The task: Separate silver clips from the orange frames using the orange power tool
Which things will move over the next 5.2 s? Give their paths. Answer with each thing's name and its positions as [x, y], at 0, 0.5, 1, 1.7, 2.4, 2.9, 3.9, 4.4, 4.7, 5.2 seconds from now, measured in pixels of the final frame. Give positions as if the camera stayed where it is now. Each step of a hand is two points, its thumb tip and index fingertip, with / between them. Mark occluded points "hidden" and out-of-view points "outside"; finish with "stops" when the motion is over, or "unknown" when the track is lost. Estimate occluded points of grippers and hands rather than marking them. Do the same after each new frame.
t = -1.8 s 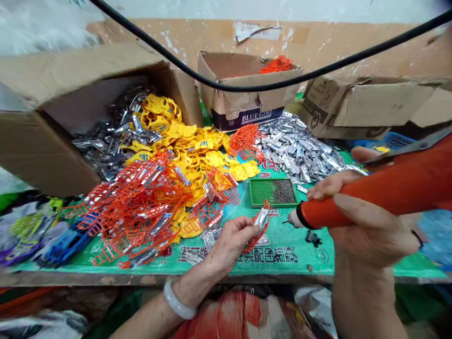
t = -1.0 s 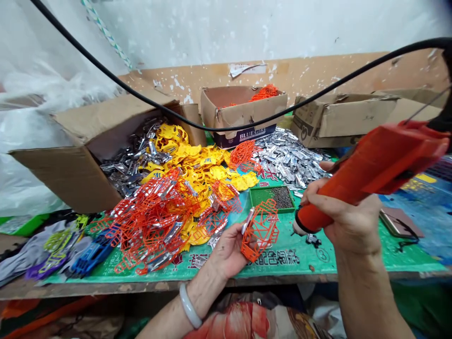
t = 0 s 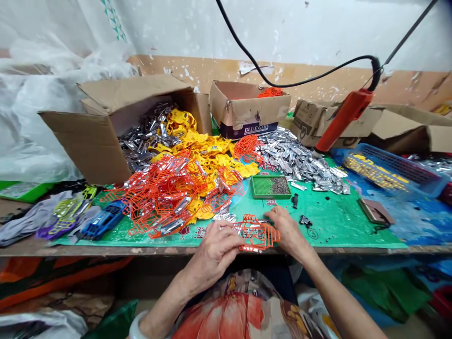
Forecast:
orange plastic lattice frame: [256, 234] [264, 239] [269, 239] [268, 245] [267, 247] [266, 245] [269, 243] stops
silver clip: hidden hidden hidden [243, 225] [265, 230] [265, 230] [267, 228] stops
left hand: [237, 249]/[250, 246] [246, 251]/[263, 253] [254, 252]/[266, 255] [259, 229]/[262, 218] [262, 239]/[263, 238] [261, 236]/[263, 237] [263, 238]/[264, 232] [262, 241]/[264, 232] [264, 245]/[266, 234] [264, 247]/[268, 235]
right hand: [265, 224]/[263, 221] [267, 222]/[262, 224] [275, 226]/[264, 224] [269, 234]/[263, 232] [269, 237]/[272, 234] [269, 236]/[274, 234] [276, 231]/[272, 231] [279, 233]/[275, 230] stops

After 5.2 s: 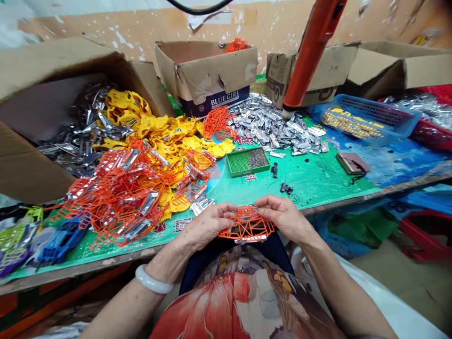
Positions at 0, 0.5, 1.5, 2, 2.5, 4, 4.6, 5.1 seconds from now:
orange plastic lattice frame: [246, 225] [248, 227] [250, 226] [250, 226] [250, 225] [247, 232] [252, 235] [244, 226]
left hand: [240, 229]/[244, 215] [244, 228]/[245, 215] [248, 227]/[246, 211] [242, 225]/[244, 212] [245, 224]/[247, 212] [238, 216]/[239, 222] [241, 218]/[239, 227] [236, 209]/[232, 217]
right hand: [255, 211]/[254, 208] [256, 212]/[255, 211] [259, 208]/[255, 208] [259, 211]/[255, 209] [256, 212]/[256, 209] [249, 210]/[246, 208] [251, 211]/[253, 217] [245, 205]/[247, 209]

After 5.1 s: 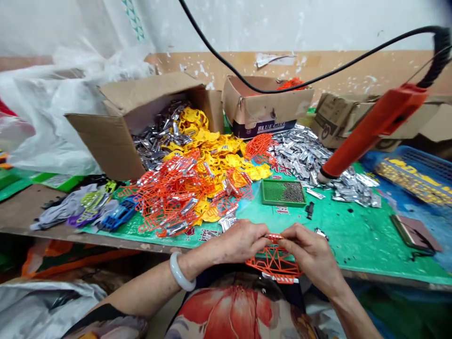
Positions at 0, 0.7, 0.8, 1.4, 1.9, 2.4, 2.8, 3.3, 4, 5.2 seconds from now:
orange electric screwdriver: [370, 130] [370, 130] [370, 130] [370, 130] [370, 130] [370, 130] [370, 130] [370, 130] [321, 143] [308, 151]
orange plastic lattice frame: [274, 260] [277, 244] [277, 243] [278, 245] [280, 242] [272, 223] [273, 216] [266, 212] [265, 209] [266, 208]
silver clip: [273, 236] [277, 226] [276, 225] [280, 225] [283, 225] [282, 221] [271, 216] [261, 211] [262, 210] [265, 209]
left hand: [269, 240]/[262, 246] [270, 227]/[264, 232] [271, 226]/[269, 230] [272, 228]/[269, 234] [275, 227]/[279, 228] [284, 217]/[287, 230] [280, 223]/[275, 232] [264, 212]/[264, 221] [261, 212]/[263, 220] [265, 211]/[265, 217]
right hand: [280, 239]/[280, 243] [286, 229]/[283, 233] [287, 229]/[283, 231] [287, 232]/[291, 220] [295, 231]/[292, 218] [291, 247]/[278, 231] [281, 240]/[270, 228] [375, 141]/[421, 112] [293, 155]/[302, 144] [282, 162]/[291, 155]

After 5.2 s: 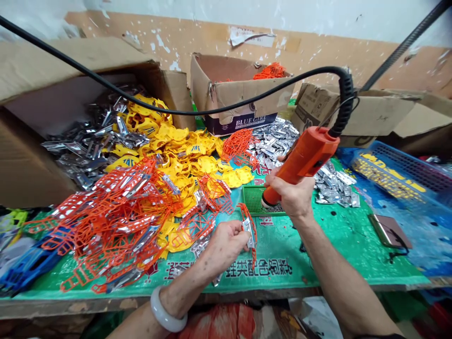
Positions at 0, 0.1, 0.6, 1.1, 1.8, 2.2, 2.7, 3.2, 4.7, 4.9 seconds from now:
orange electric screwdriver: [299, 165] [302, 163] hidden hidden hidden hidden hidden [327, 162] [310, 163] [313, 163]
left hand: [248, 236]/[249, 244] [248, 236]/[249, 244] [251, 237]/[253, 244] [249, 233]/[251, 242] [252, 232]/[253, 240] [252, 232]/[253, 240] [251, 234]/[251, 241] [243, 232]/[243, 243] [244, 229]/[244, 239] [244, 228]/[244, 233]
right hand: [267, 176]/[277, 165] [270, 175]/[279, 163] [297, 185]/[310, 163] [279, 194]/[292, 156] [271, 203]/[274, 189] [262, 207]/[276, 170] [273, 211]/[289, 163] [283, 175]/[292, 168] [273, 175]/[281, 176] [274, 175]/[284, 172]

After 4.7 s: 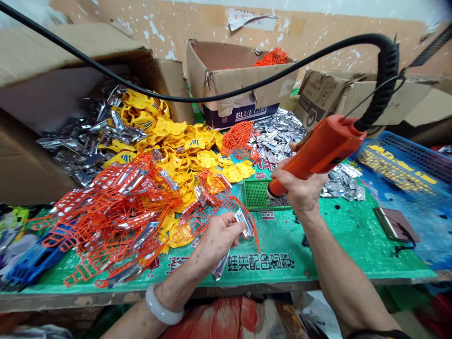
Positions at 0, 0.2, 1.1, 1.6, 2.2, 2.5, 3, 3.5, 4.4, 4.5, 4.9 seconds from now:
left hand: [244, 224]/[244, 234] [245, 224]/[245, 228] [243, 225]/[238, 198] [241, 220]/[235, 209] [244, 221]/[243, 218] [245, 220]/[245, 217] [245, 219]/[246, 214] [246, 218]/[246, 216] [240, 218]/[240, 218] stops
right hand: [274, 169]/[283, 170] [275, 169]/[285, 165] [275, 169]/[286, 166] [275, 169]/[286, 161] [316, 188]/[332, 164] [301, 200]/[317, 167] [295, 197]/[305, 168] [287, 205]/[302, 165] [253, 222]/[273, 188] [252, 222]/[272, 184] [315, 183]/[335, 149]

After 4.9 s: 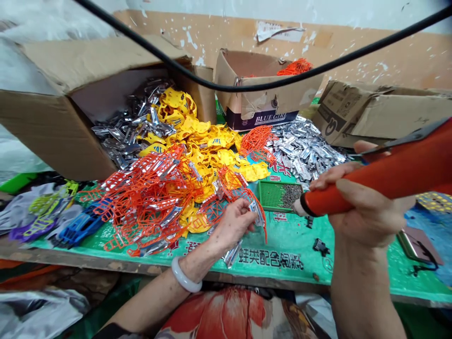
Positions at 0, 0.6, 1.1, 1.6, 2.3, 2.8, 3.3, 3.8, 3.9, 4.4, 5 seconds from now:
orange electric screwdriver: [385, 177] [432, 164] outside outside stops
orange plastic lattice frame: [257, 211] [265, 223] [248, 217] [246, 214] [256, 219] [256, 230] [258, 236] [254, 239] [254, 241] [273, 247] [221, 191]
left hand: [259, 214]/[256, 213] [249, 216]/[247, 218] [243, 228]/[245, 228] [242, 227]/[233, 232] [243, 236]/[246, 242] [248, 238]/[250, 224] [252, 243]/[244, 224] [249, 245]/[241, 227] [251, 247]/[245, 230] [204, 251]/[208, 247] [215, 241]/[228, 234]
right hand: [337, 180]/[358, 151] [355, 165]/[382, 162] [364, 175]/[391, 166] [335, 190]/[407, 172] [267, 215]/[261, 211] [270, 223]/[273, 202] [254, 264]/[255, 252] [255, 262]/[249, 250] [255, 265]/[250, 252] [279, 246]/[274, 248] [225, 178]/[227, 173]

